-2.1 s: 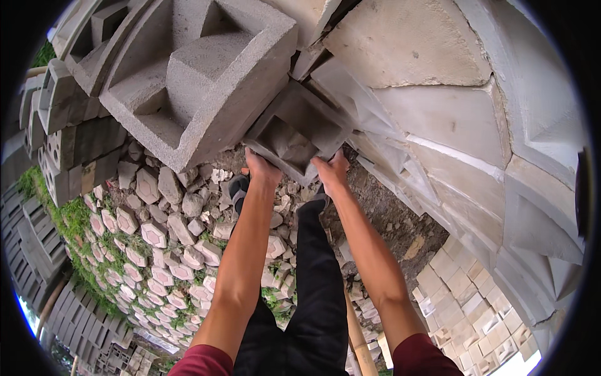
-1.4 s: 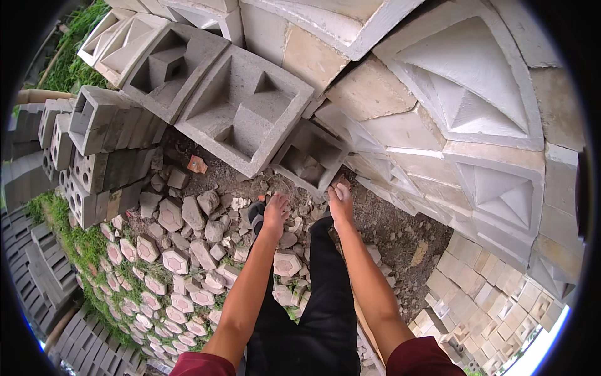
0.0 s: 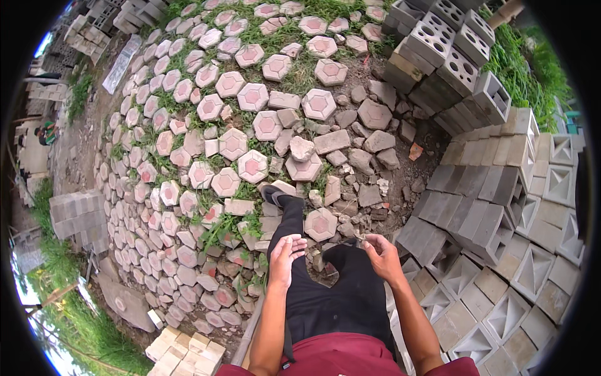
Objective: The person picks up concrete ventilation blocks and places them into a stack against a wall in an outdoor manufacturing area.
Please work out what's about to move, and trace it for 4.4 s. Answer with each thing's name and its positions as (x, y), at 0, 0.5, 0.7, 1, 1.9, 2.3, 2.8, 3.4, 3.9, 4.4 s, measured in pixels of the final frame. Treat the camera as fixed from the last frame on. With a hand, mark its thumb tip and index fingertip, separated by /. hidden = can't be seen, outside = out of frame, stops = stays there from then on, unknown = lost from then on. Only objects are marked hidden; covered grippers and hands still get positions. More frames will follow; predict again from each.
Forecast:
left hand: (290, 239)/(301, 236) (175, 200)/(188, 195) (139, 187)/(150, 181) (116, 176)/(127, 167) (98, 197)/(103, 188) (86, 234)/(89, 229) (77, 247)/(79, 243) (78, 262)/(79, 258) (71, 277)/(72, 273) (75, 279)/(76, 276)
right hand: (367, 244)/(368, 238) (210, 151)/(215, 148) (171, 141)/(177, 140) (144, 110)/(151, 110) (96, 162)/(100, 161) (82, 192)/(85, 190) (70, 229)/(73, 228) (70, 247)/(73, 245) (66, 254)/(67, 252) (67, 261)/(68, 259)

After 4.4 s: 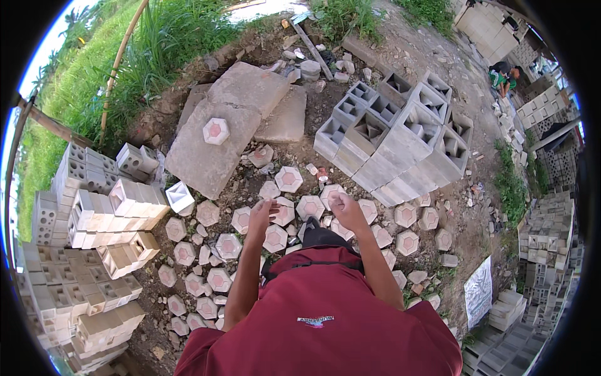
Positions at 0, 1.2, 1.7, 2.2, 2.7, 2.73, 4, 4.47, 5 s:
left hand: (269, 199)/(278, 202) (291, 44)/(296, 49) (317, 27)/(319, 32) (373, 30)/(374, 35) (401, 37)/(399, 40) (402, 38)/(399, 41) (401, 80)/(400, 85) (398, 90)/(398, 95) (398, 89)/(397, 94)
right hand: (331, 204)/(334, 197) (324, 60)/(323, 65) (343, 31)/(340, 34) (387, 36)/(384, 37) (400, 40)/(398, 42) (400, 39)/(398, 41) (390, 72)/(380, 80) (383, 87)/(372, 89) (381, 88)/(374, 92)

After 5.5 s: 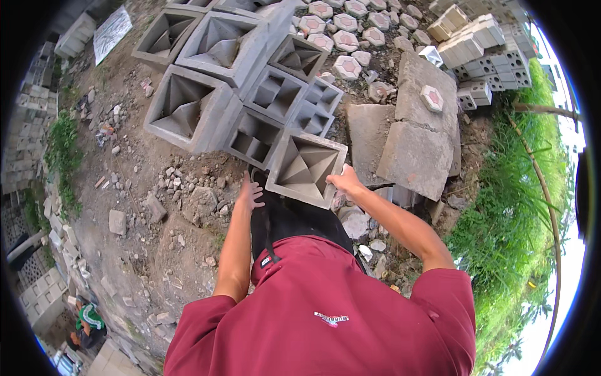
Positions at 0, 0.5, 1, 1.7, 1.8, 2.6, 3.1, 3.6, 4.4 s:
brownish concrete ventilation block with star pattern: (307, 168) (403, 214) (403, 189) (437, 74) (445, 61) outside outside outside hidden
left hand: (253, 169)/(266, 183) (375, 183)/(383, 191) (388, 153)/(391, 164) (408, 48)/(411, 54) (418, 36)/(421, 43) outside outside outside unknown
right hand: (329, 178)/(335, 171) (439, 237)/(445, 227) (421, 200)/(410, 194) (466, 82)/(453, 83) (471, 72)/(460, 72) (468, 12)/(460, 6) outside outside unknown

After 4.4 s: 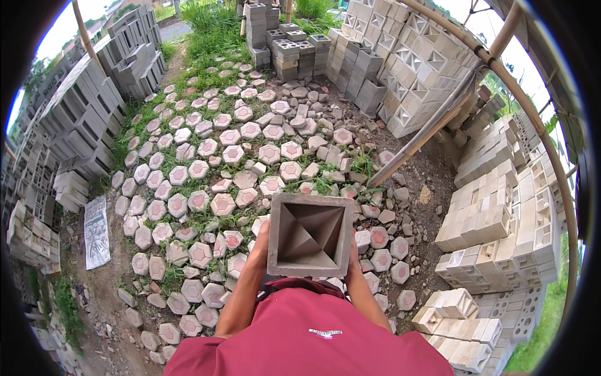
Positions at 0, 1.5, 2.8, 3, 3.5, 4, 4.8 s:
brownish concrete ventilation block with star pattern: (311, 235) (318, 83) (349, 77) (362, 72) (371, 76) (375, 81) (376, 83)
left hand: (268, 218)/(284, 219) (297, 71)/(306, 76) (332, 79)/(334, 84) (343, 74)/(345, 78) (362, 72)/(361, 79) (360, 77)/(365, 81) (363, 79)/(368, 81)
right hand: (350, 230)/(337, 227) (344, 82)/(335, 87) (366, 80)/(362, 86) (370, 75)/(371, 81) (375, 81)/(375, 84) (377, 84)/(378, 87) (380, 86)/(381, 89)

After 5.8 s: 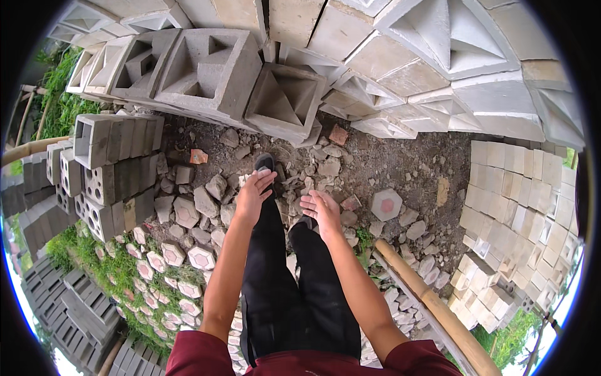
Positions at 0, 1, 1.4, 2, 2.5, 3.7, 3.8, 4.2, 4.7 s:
left hand: (255, 173)/(270, 171) (211, 315)/(216, 305) (194, 360)/(195, 352) outside outside outside outside outside outside
right hand: (317, 193)/(310, 194) (227, 285)/(230, 282) (190, 343)/(192, 337) outside outside outside outside outside outside

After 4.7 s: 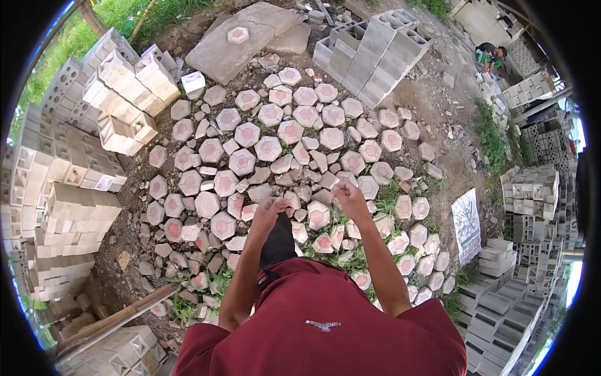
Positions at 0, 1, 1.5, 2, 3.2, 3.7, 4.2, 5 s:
dark brownish concrete ventilation block with star pattern: (347, 43) (347, 43) (347, 43) (347, 43) (347, 43) (347, 43) (352, 43) (309, 17)
left hand: (277, 199)/(284, 202) (256, 84)/(264, 92) (278, 41)/(277, 46) (282, 4)/(283, 8) outside/(318, 5) (340, 26)/(337, 34) (344, 32)/(345, 39) (329, 21)/(321, 28)
right hand: (334, 192)/(335, 191) (304, 76)/(304, 81) (311, 42)/(311, 47) (302, 10)/(301, 14) (335, 13)/(337, 20) (353, 39)/(352, 49) (348, 41)/(352, 45) (305, 10)/(310, 20)

